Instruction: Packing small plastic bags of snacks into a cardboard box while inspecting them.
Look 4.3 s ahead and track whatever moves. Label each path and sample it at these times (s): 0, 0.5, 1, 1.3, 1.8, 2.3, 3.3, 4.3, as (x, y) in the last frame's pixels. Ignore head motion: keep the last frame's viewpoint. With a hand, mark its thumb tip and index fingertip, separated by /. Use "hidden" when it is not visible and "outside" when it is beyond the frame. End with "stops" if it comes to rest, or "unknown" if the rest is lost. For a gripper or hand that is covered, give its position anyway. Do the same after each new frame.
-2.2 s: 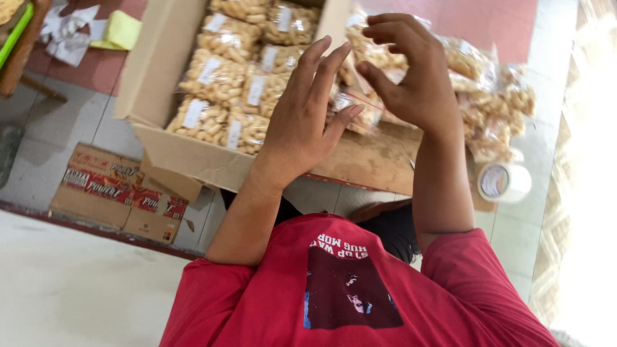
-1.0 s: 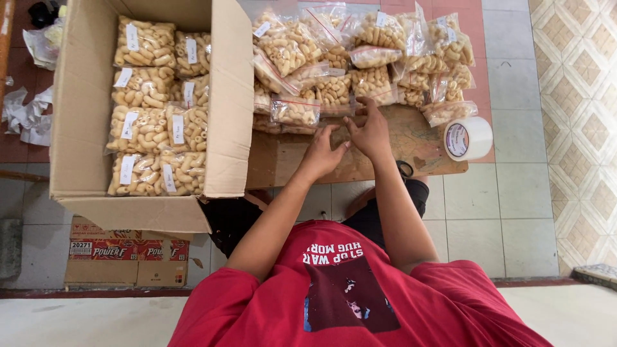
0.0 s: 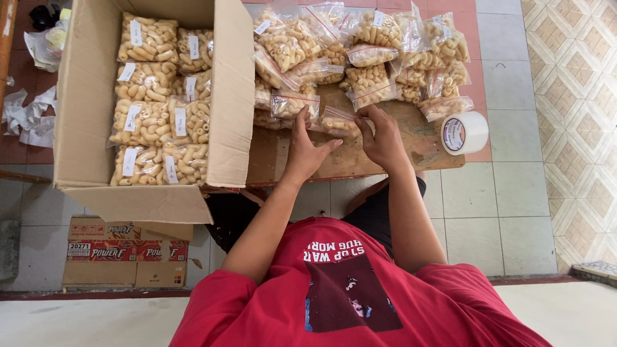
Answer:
small labeled zip bag of snacks: (340, 122) (338, 139) (339, 137) (345, 133) (345, 131) (350, 127) (355, 118) (342, 111)
left hand: (341, 143)/(311, 110) (332, 140)/(326, 138) (338, 136)/(334, 134) (345, 133)/(343, 128) (350, 136)/(338, 118) (358, 139)/(343, 119) (347, 131)/(331, 102) (346, 119)/(328, 99)
right hand: (356, 120)/(355, 120) (353, 130)/(357, 115) (346, 140)/(342, 134) (353, 129)/(351, 129) (373, 115)/(368, 121) (350, 128)/(349, 113) (354, 135)/(375, 92) (358, 122)/(361, 108)

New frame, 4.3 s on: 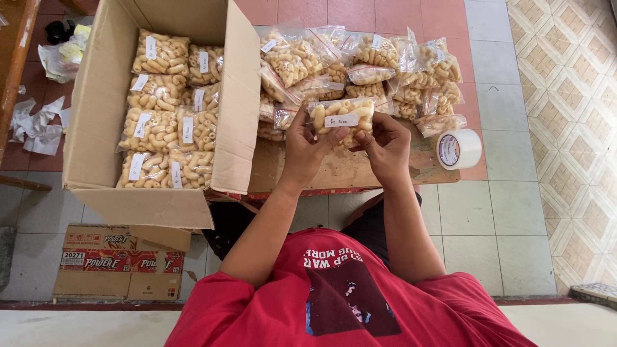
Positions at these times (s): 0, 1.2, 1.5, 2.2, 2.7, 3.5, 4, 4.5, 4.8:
small labeled zip bag of snacks: (342, 120) (351, 126) (352, 120) (347, 115) (351, 119) (355, 123) (355, 127) (353, 122) (353, 119)
left hand: (346, 127)/(330, 108) (353, 131)/(344, 114) (349, 133)/(340, 111) (348, 133)/(336, 110) (353, 143)/(343, 115) (356, 135)/(345, 104) (347, 126)/(345, 106) (349, 131)/(341, 105) (354, 136)/(342, 107)
right hand: (357, 131)/(360, 119) (360, 128)/(364, 121) (364, 123)/(363, 117) (358, 138)/(361, 124) (361, 137)/(371, 109) (364, 136)/(372, 102) (373, 123)/(372, 132) (359, 131)/(363, 119) (361, 129)/(365, 112)

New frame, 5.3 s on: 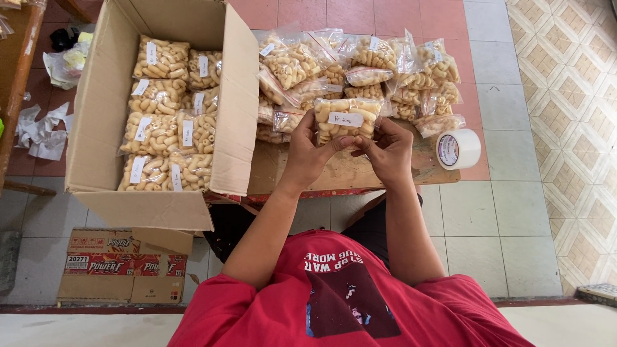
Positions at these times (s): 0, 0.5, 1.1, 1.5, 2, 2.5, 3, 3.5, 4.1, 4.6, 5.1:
left hand: (352, 138)/(337, 109) (352, 142)/(336, 107) (346, 130)/(337, 112) (343, 126)/(336, 115) (346, 131)/(341, 118) (346, 131)/(337, 109) (351, 138)/(339, 116) (352, 135)/(342, 112) (350, 133)/(339, 108) (343, 127)/(332, 107) (352, 138)/(337, 114)
right hand: (355, 137)/(361, 122) (357, 136)/(362, 116) (362, 128)/(363, 117) (363, 126)/(365, 114) (368, 127)/(371, 120) (355, 132)/(363, 118) (363, 127)/(368, 116) (368, 130)/(376, 126) (356, 133)/(365, 122) (349, 143)/(361, 119) (356, 136)/(367, 111)

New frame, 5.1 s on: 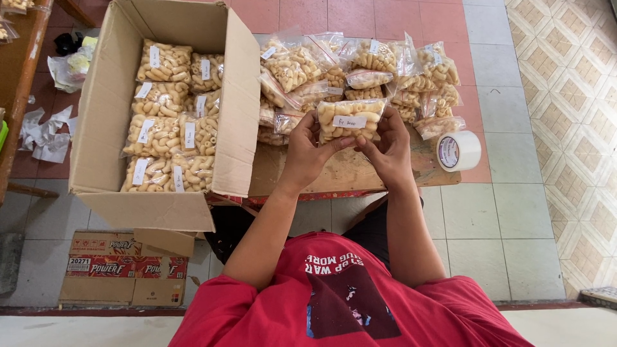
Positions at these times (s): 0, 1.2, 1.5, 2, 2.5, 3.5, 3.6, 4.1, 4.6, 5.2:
small labeled zip bag of snacks: (350, 120) (321, 107) (292, 103) (236, 98) (174, 69) (204, 99) (202, 98) (197, 93) (205, 96) (205, 96)
small labeled zip bag of snacks: (287, 121) (287, 121) (287, 121) (287, 121) (287, 121) (287, 121) (287, 121) (287, 121) (287, 121) (299, 127)
left hand: (352, 140)/(337, 116) (315, 122)/(297, 100) (276, 118)/(236, 88) (209, 112)/(160, 77) (183, 113)/(128, 88) (210, 148)/(202, 115) (212, 149)/(203, 116) (204, 119)/(182, 93) (314, 121)/(311, 102) (300, 138)/(275, 121)
right hand: (356, 137)/(367, 113) (326, 113)/(332, 99) (296, 105)/(300, 91) (234, 95)/(237, 81) (168, 54)/(170, 43) (203, 93)/(197, 83) (201, 91)/(187, 73) (166, 54)/(165, 54) (329, 55)/(323, 54) (310, 140)/(317, 120)

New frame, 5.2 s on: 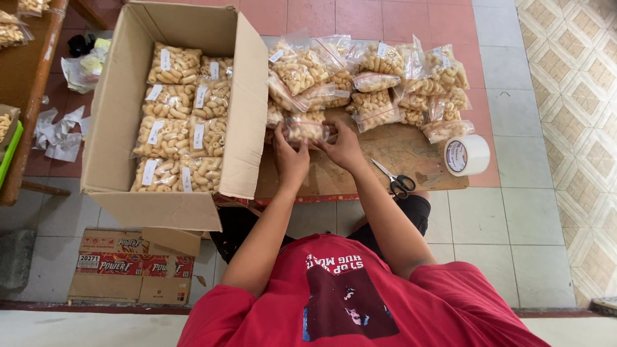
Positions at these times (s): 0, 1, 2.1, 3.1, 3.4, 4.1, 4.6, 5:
small labeled zip bag of snacks: (306, 130) (351, 154) (349, 130) (354, 135) (360, 129) (353, 140) (357, 134) (356, 127)
left hand: (306, 140)/(282, 124) (345, 147)/(344, 146) (343, 137)/(341, 132) (345, 137)/(346, 139) (361, 158)/(347, 133) (351, 148)/(339, 131) (355, 151)/(327, 115) (349, 138)/(339, 121)
right hand: (316, 142)/(324, 122) (358, 155)/(360, 150) (363, 135)/(359, 140) (362, 138)/(363, 142) (374, 126)/(372, 137) (353, 148)/(354, 124) (359, 152)/(379, 116) (364, 138)/(372, 116)

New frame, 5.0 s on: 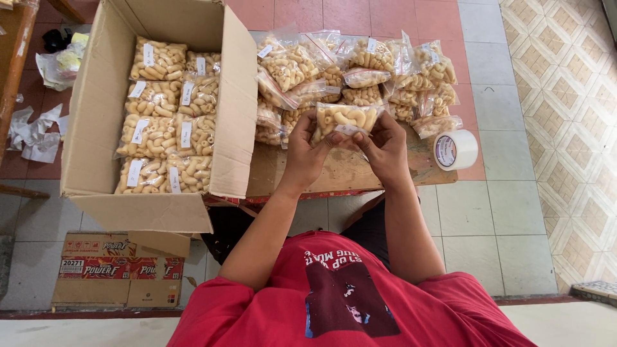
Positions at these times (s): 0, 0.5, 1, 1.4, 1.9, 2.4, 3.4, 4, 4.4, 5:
left hand: (340, 134)/(330, 116) (340, 134)/(328, 110) (339, 130)/(331, 114) (346, 141)/(333, 106) (346, 138)/(340, 113) (346, 135)/(334, 111) (343, 132)/(335, 114) (349, 136)/(337, 114) (347, 134)/(334, 114) (350, 135)/(334, 102)
right hand: (355, 134)/(362, 111) (349, 135)/(355, 119) (351, 136)/(358, 117) (363, 126)/(363, 119) (365, 128)/(364, 111) (356, 133)/(365, 108) (356, 134)/(366, 110) (359, 132)/(365, 118) (354, 137)/(362, 125) (363, 129)/(368, 118)

